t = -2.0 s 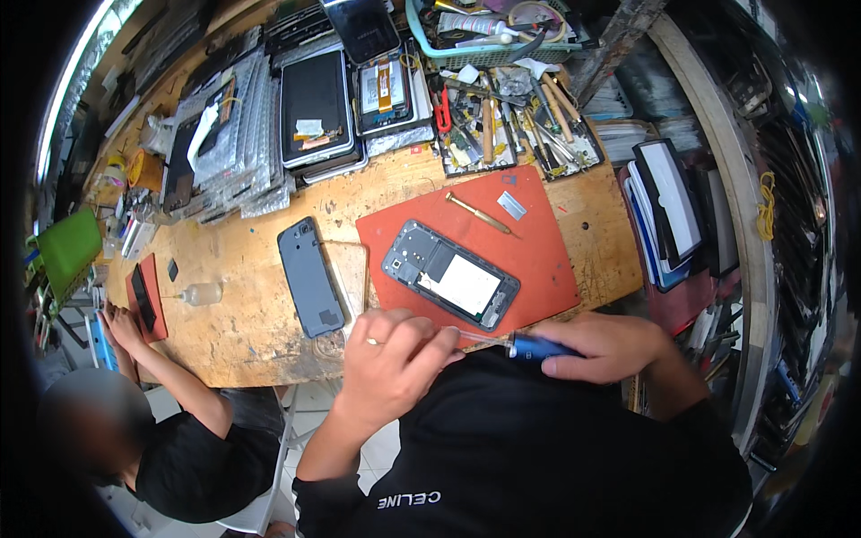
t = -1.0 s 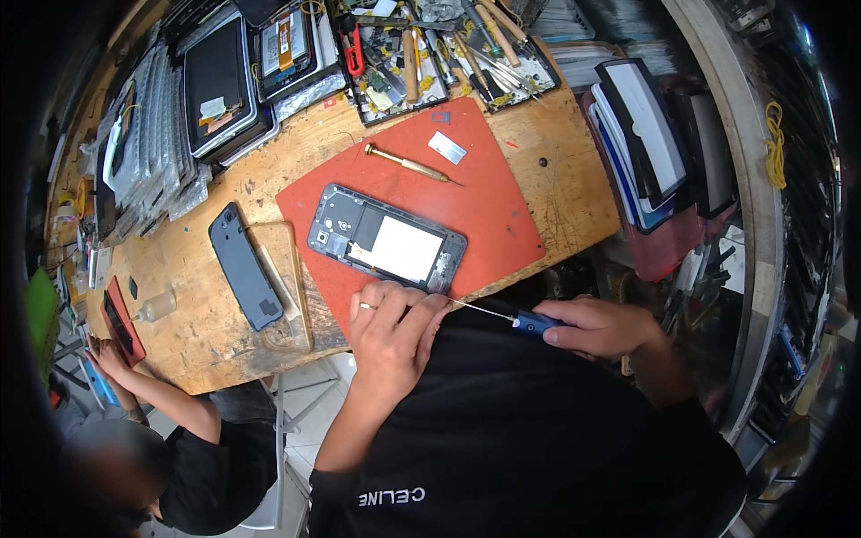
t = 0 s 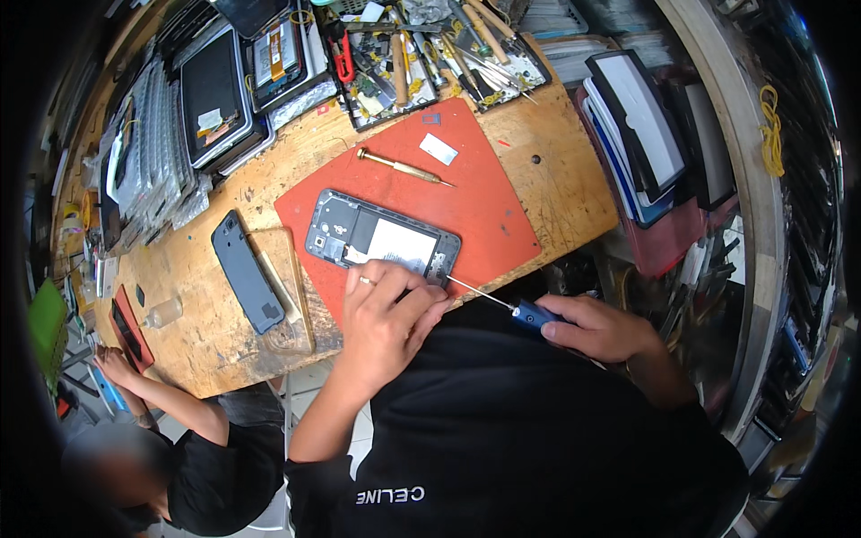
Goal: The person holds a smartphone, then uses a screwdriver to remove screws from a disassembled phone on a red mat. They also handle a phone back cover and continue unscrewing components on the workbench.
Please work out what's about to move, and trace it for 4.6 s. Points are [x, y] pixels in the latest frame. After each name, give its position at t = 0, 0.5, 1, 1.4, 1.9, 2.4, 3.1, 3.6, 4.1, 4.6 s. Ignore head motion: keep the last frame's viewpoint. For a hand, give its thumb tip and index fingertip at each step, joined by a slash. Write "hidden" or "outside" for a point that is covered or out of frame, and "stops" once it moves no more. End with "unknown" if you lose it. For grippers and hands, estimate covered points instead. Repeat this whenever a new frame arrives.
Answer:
blue electric screwdriver tool: [533, 316] [535, 319] [532, 314] [501, 302] [488, 291] [488, 284] [495, 278] [514, 301] [492, 261] [443, 263]
disassembled phone with exposed battery: [382, 238] [382, 238] [383, 244] [367, 286] [367, 291] [363, 290] [364, 290] [351, 291] [349, 303] [365, 281]
left hand: [442, 304]/[438, 295] [453, 300]/[449, 290] [412, 302]/[402, 287] [413, 305]/[398, 297] [432, 283]/[429, 279] [438, 283]/[432, 276] [440, 280]/[433, 276] [399, 309]/[399, 307] [253, 346]/[247, 352] [337, 321]/[335, 327]
right hand: [541, 332]/[541, 331] [546, 333]/[542, 332] [542, 331]/[537, 328] [510, 320]/[507, 316] [497, 305]/[500, 314] [496, 295]/[498, 305] [505, 288]/[503, 297] [526, 326]/[523, 314] [499, 312]/[474, 258] [440, 303]/[431, 217]

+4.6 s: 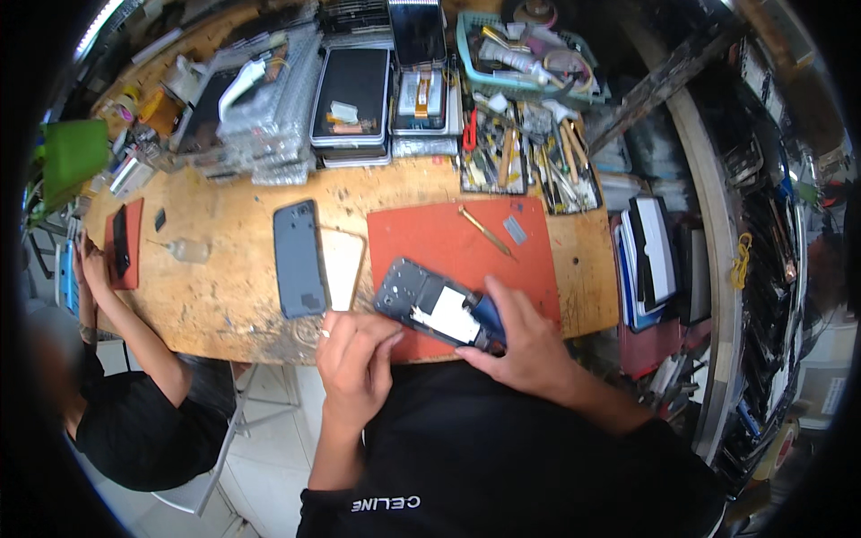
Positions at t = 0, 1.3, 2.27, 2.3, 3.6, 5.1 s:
blue electric screwdriver tool: [487, 316] [565, 343] [544, 331] [544, 331] [530, 325] [558, 333]
left hand: [391, 332]/[392, 335] [490, 334]/[500, 317] [469, 324]/[477, 305] [468, 323]/[476, 305] [467, 316]/[470, 300] [407, 331]/[424, 314]
right hand: [472, 348]/[491, 278] [570, 360]/[557, 329] [549, 348]/[536, 315] [549, 348]/[536, 315] [537, 341]/[526, 309] [567, 353]/[553, 322]

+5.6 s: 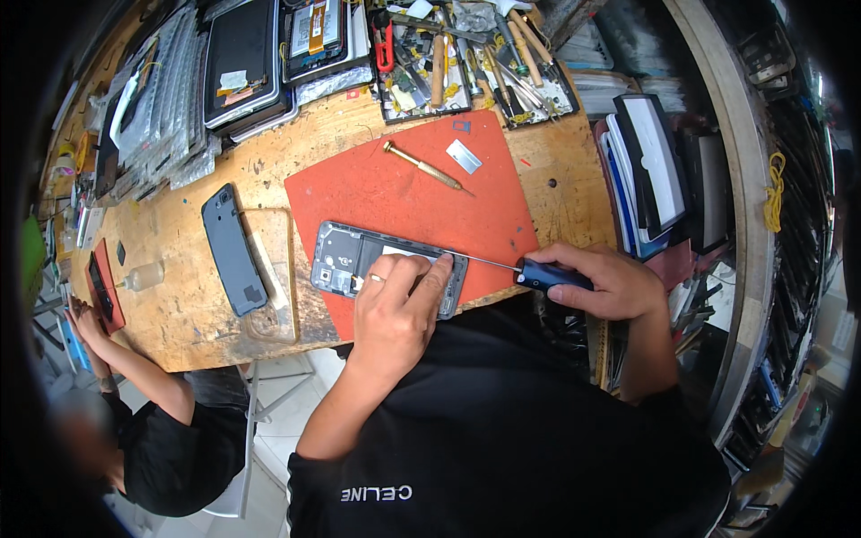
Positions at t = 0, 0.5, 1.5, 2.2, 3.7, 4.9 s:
blue electric screwdriver tool: [542, 276] [541, 277] [524, 276] [559, 291] [478, 317] [474, 317]
left hand: [435, 283]/[446, 261] [438, 282]/[447, 259] [418, 283]/[423, 261] [337, 314]/[341, 304] [392, 312]/[385, 305] [383, 309]/[376, 301]
right hand: [549, 297]/[530, 260] [551, 298]/[530, 260] [538, 302]/[512, 260] [566, 316]/[538, 283] [491, 335]/[475, 299] [482, 335]/[469, 299]

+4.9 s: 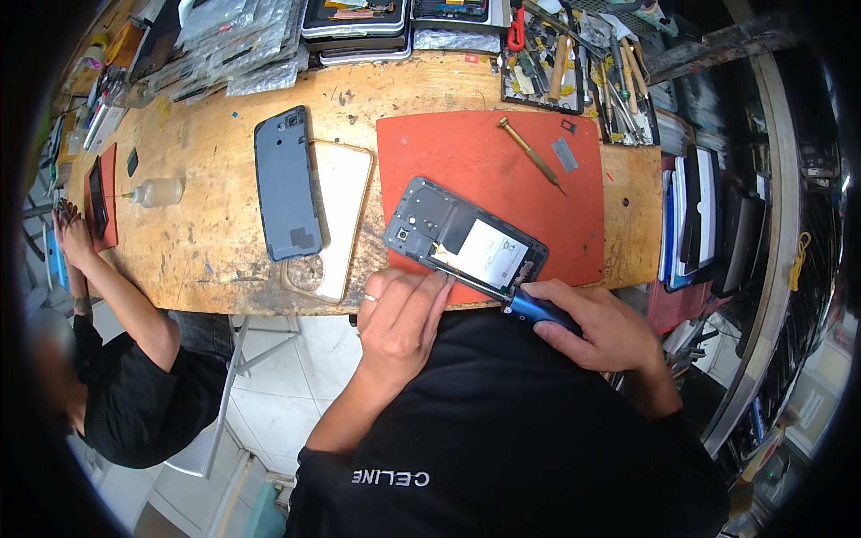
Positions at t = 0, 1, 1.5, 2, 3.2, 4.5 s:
blue electric screwdriver tool: [533, 309] [512, 300] [513, 299] [505, 297] [577, 273] [565, 268]
left hand: [440, 284]/[442, 274] [426, 277]/[426, 268] [427, 275]/[425, 267] [425, 276]/[423, 268] [471, 268]/[495, 243] [472, 260]/[492, 230]
right hand: [538, 328]/[530, 291] [521, 322]/[510, 283] [524, 321]/[512, 283] [514, 319]/[504, 279] [585, 294]/[571, 258] [573, 288]/[558, 251]

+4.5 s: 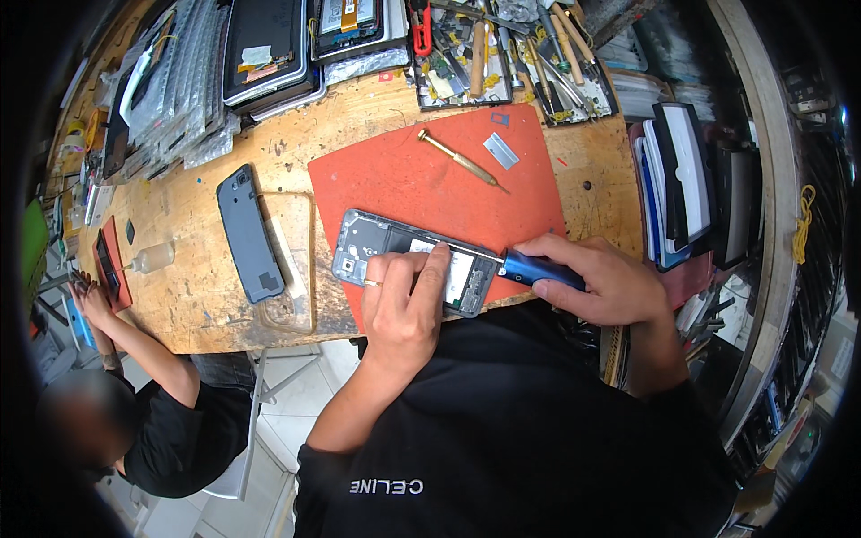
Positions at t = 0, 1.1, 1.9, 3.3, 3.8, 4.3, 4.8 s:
blue electric screwdriver tool: [527, 269] [523, 268] [525, 266] [506, 260] [511, 258] [504, 257] [496, 255]
left hand: [430, 274]/[439, 244] [431, 269]/[438, 244] [436, 262]/[440, 239] [435, 258]/[436, 242] [435, 259]/[437, 241] [435, 255]/[436, 241] [432, 252]/[432, 242]
right hand: [539, 288]/[518, 252] [534, 287]/[515, 252] [535, 285]/[516, 249] [513, 280]/[499, 241] [515, 279]/[499, 242] [512, 279]/[495, 241] [505, 276]/[492, 237]

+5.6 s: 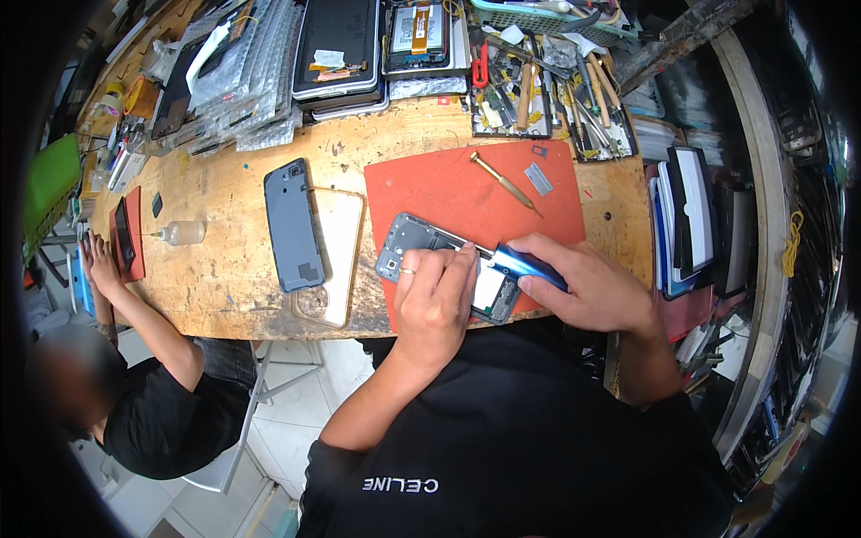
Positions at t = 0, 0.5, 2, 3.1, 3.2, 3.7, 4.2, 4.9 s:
blue electric screwdriver tool: [518, 264] [505, 276] [542, 319] [530, 262] [529, 261] [522, 255] [526, 255] [517, 250]
left hand: [468, 263]/[472, 247] [440, 264]/[445, 256] [435, 323]/[434, 310] [430, 256]/[440, 240] [432, 256]/[441, 238] [432, 255]/[442, 235] [432, 264]/[440, 236] [432, 252]/[441, 233]
right hand: [526, 282]/[515, 249] [518, 302]/[502, 263] [563, 343]/[539, 303] [540, 279]/[530, 252] [541, 279]/[531, 252] [532, 276]/[523, 249] [538, 273]/[525, 246] [527, 269]/[515, 241]

